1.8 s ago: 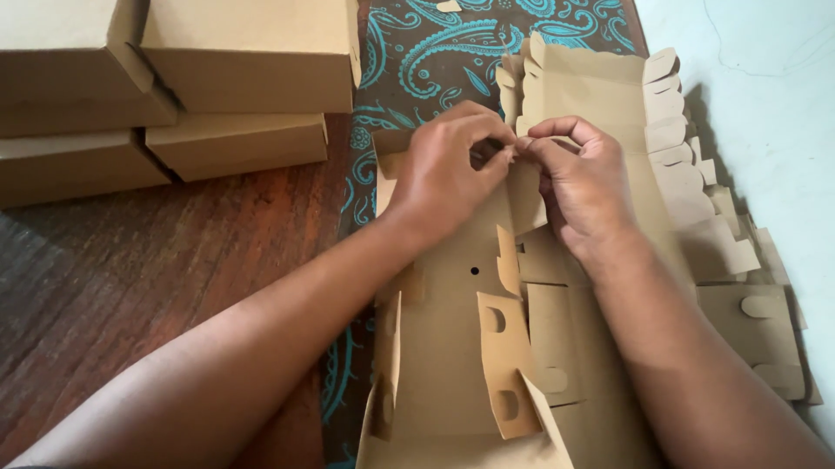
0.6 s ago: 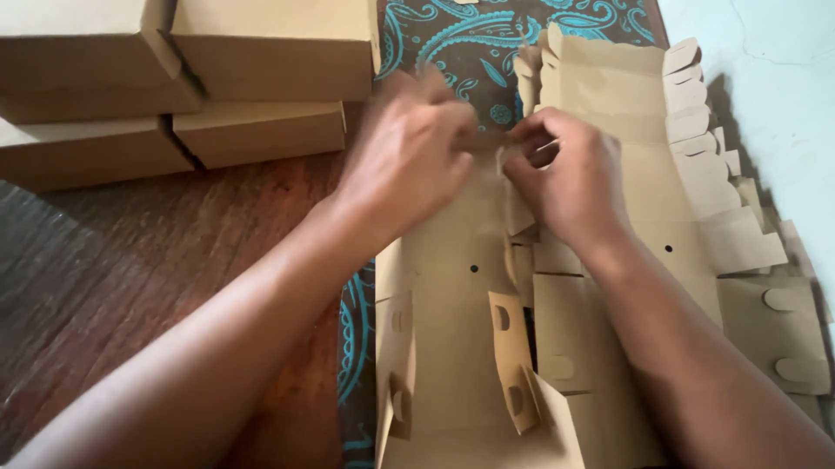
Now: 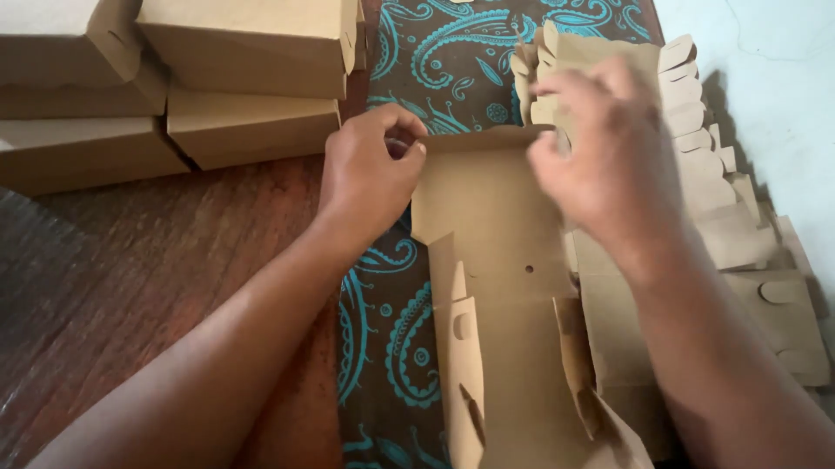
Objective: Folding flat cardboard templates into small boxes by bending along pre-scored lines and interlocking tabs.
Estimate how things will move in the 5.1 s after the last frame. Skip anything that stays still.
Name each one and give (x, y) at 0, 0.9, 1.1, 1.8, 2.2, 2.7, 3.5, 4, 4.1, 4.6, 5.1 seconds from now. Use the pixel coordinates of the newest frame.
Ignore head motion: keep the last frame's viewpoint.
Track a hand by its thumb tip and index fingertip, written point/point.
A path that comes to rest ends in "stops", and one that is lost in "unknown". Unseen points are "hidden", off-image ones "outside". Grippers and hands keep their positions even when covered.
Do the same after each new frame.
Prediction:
brown cardboard box folded from a template: (509, 297) (504, 294) (505, 295) (501, 292) (486, 287) (481, 284) stops
left hand: (414, 145)/(425, 144) (439, 163)/(438, 149) (443, 161)/(441, 152) (431, 138)/(424, 149) (442, 137)/(435, 148) (441, 140)/(442, 142) (435, 133)/(440, 139) (434, 137)/(437, 137) (435, 139)/(437, 140) (440, 151)/(437, 149) (427, 136)/(423, 122)
right hand: (554, 136)/(532, 94) (445, 142)/(452, 141) (447, 130)/(456, 139) (463, 129)/(466, 117) (444, 145)/(454, 141) (458, 141)/(449, 130) (454, 147)/(446, 132) (458, 146)/(451, 132) (459, 147)/(452, 133) (441, 159)/(438, 142) (472, 142)/(447, 121)

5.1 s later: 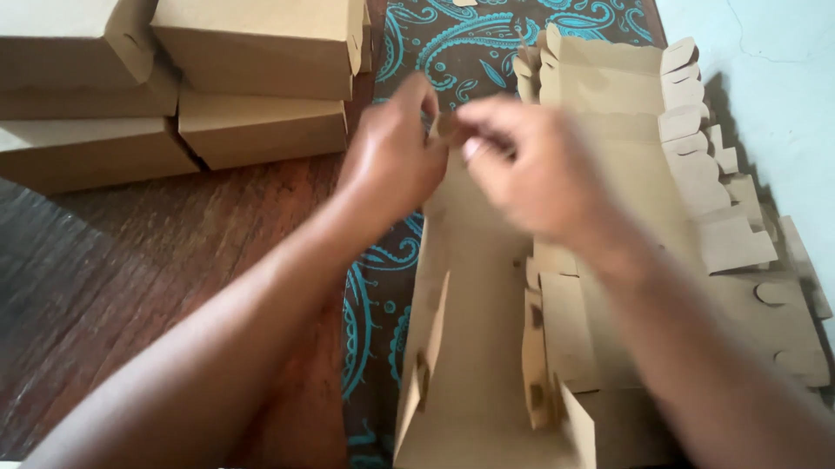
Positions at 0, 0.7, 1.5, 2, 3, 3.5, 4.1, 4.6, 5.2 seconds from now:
brown cardboard box folded from a template: (480, 287) (480, 274) (477, 274) (490, 271) (503, 189) (501, 181) (495, 185) (493, 182) (514, 190)
left hand: (431, 138)/(427, 124) (531, 222)/(527, 233) (527, 201)/(542, 190) (509, 215)/(523, 204) (575, 255)/(552, 237) (573, 267)/(580, 205) (564, 258)/(574, 198) (564, 259)/(577, 200) (451, 197)/(451, 171)
right hand: (475, 142)/(451, 123) (544, 281)/(564, 242) (473, 317)/(540, 249) (562, 291)/(556, 247) (566, 182)/(571, 170) (578, 189)/(573, 176) (583, 187)/(572, 174) (581, 183)/(574, 175) (585, 187)/(592, 189)

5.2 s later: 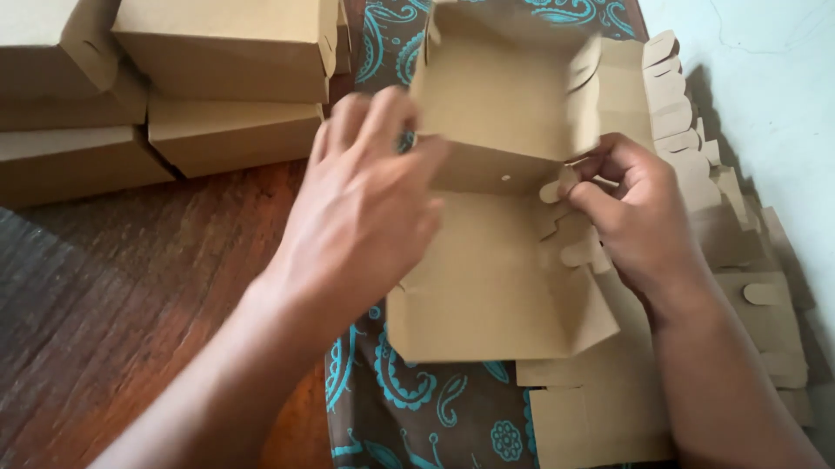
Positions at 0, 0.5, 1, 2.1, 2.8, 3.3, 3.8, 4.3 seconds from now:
brown cardboard box folded from a template: (496, 189) (499, 183) (508, 173) (489, 172) (495, 168) (478, 174) (474, 172) (469, 169)
left hand: (429, 199)/(429, 172) (415, 212)/(416, 190) (405, 192)/(381, 168) (408, 195)/(388, 174) (400, 185)/(406, 173) (402, 207)/(398, 193) (599, 381)/(625, 324) (567, 304)/(558, 288)
right hand: (567, 184)/(574, 186) (538, 184)/(540, 93) (434, 197)/(437, 156) (422, 197)/(414, 187) (430, 197)/(417, 183) (425, 220)/(405, 191) (602, 215)/(609, 190) (580, 215)/(580, 192)

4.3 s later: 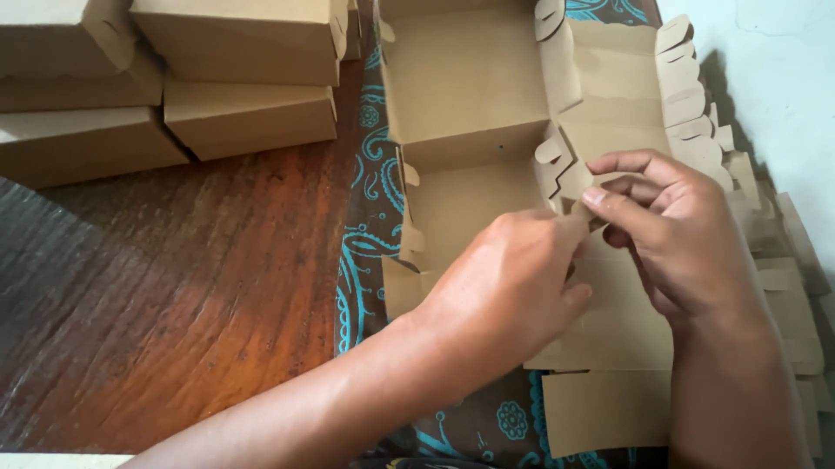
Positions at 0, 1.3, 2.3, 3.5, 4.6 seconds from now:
brown cardboard box folded from a template: (476, 154) (482, 152) (505, 152) (510, 105) (515, 110)
left hand: (573, 286)/(563, 271) (551, 268)/(561, 248) (432, 242)/(393, 258) (448, 154)/(429, 186) (431, 185)/(429, 188)
right hand: (587, 199)/(587, 176) (569, 238)/(569, 240) (425, 296)/(457, 266) (455, 172)/(481, 202) (437, 188)/(456, 192)

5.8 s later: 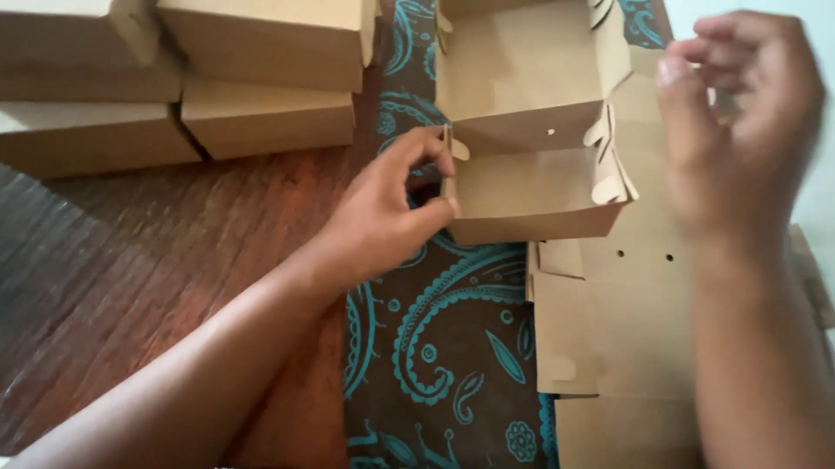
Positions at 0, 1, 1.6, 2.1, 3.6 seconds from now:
brown cardboard box folded from a template: (528, 130) (536, 183) (521, 203) (529, 204) (532, 205)
left hand: (445, 199)/(446, 180) (450, 202)/(465, 122) (458, 259)/(477, 159) (459, 260)/(494, 167) (483, 222)/(453, 137)
right hand: (665, 65)/(684, 41) (610, 175)/(604, 126) (607, 286)/(602, 217) (565, 270)/(601, 227) (578, 267)/(607, 228)

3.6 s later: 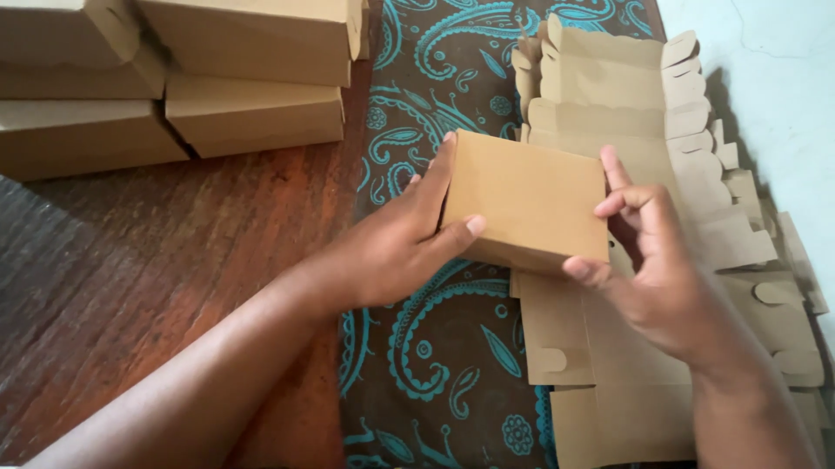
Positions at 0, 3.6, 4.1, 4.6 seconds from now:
left hand: (477, 219)/(447, 134) (351, 252)/(358, 253) (432, 265)/(425, 264) (481, 196)/(467, 199)

